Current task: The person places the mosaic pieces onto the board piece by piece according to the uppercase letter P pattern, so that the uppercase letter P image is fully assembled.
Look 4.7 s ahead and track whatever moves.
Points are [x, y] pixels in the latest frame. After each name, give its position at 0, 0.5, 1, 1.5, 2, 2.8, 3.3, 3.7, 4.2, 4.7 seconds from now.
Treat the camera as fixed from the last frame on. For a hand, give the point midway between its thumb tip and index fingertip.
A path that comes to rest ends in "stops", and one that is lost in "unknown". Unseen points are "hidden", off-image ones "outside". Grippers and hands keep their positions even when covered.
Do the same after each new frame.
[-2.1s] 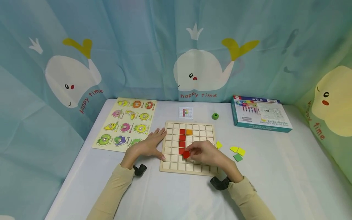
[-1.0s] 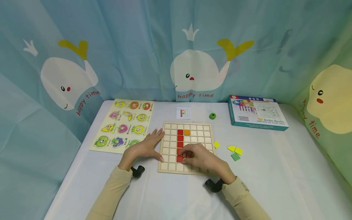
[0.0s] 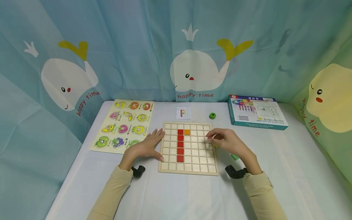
green square tile: [235, 157] [235, 157] [235, 157] [235, 156] [235, 155] [230, 153] [218, 149] [205, 143] [196, 142] [190, 143]
right hand: [215, 140] [228, 140] [239, 151] [242, 156] [240, 157] [234, 154] [224, 146] [213, 141] [205, 141] [198, 143]

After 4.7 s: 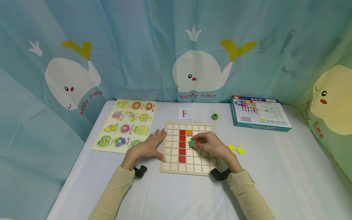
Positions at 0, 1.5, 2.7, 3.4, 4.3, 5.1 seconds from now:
yellow quarter-circle tile: [219, 145] [219, 145] [219, 145] [219, 145] [214, 141] [200, 145]
right hand: [200, 144] [208, 143] [230, 144] [226, 145] [220, 142] [207, 143]

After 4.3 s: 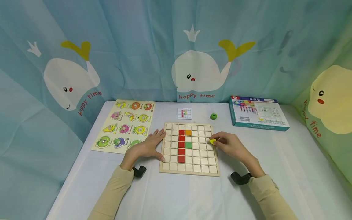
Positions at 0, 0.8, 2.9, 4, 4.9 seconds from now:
yellow quarter-circle tile: [213, 141] [199, 145] [196, 145] stops
right hand: [219, 142] [206, 143] [232, 144] [240, 148] [242, 149]

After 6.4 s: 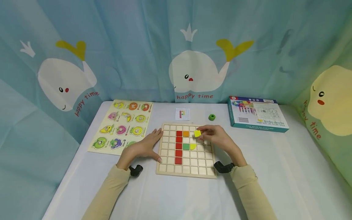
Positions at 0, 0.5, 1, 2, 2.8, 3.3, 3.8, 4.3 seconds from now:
yellow square tile: [197, 133] [193, 138] stops
yellow quarter-circle tile: [228, 148] [228, 148] [228, 148] [228, 148] [228, 148] [228, 147] [224, 142] [216, 138]
right hand: [206, 133] [202, 138] [201, 140] [224, 139] [234, 148] [234, 149] [230, 141] [221, 137]

